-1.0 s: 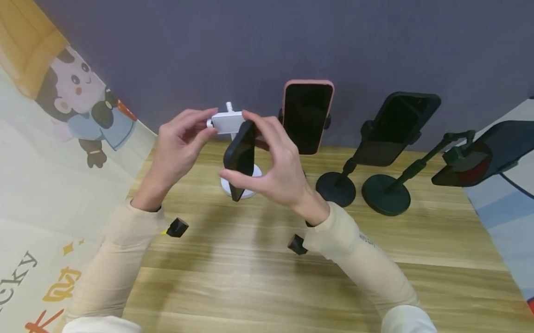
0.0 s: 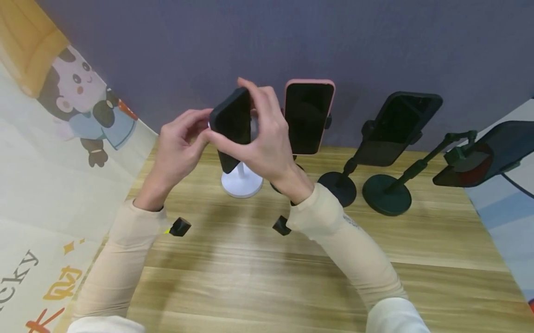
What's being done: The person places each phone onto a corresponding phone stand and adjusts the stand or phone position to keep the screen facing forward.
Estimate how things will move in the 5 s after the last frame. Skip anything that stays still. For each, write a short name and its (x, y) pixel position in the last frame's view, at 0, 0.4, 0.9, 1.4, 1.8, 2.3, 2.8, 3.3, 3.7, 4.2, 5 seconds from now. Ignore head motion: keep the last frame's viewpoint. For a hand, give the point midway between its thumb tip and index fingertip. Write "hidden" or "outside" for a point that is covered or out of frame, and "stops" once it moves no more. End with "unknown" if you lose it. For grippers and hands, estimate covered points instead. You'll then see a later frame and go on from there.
right hand: (224, 107) (222, 99) (227, 93) (229, 92) (231, 92) (231, 90) (230, 87) (230, 87) (230, 86) (230, 89) (252, 119)

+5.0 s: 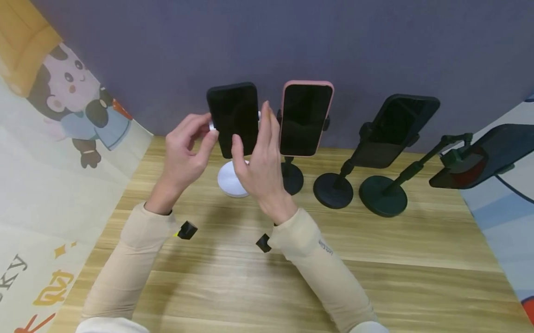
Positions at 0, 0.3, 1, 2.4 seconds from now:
right hand: (251, 120) (255, 127) (247, 144) (259, 180)

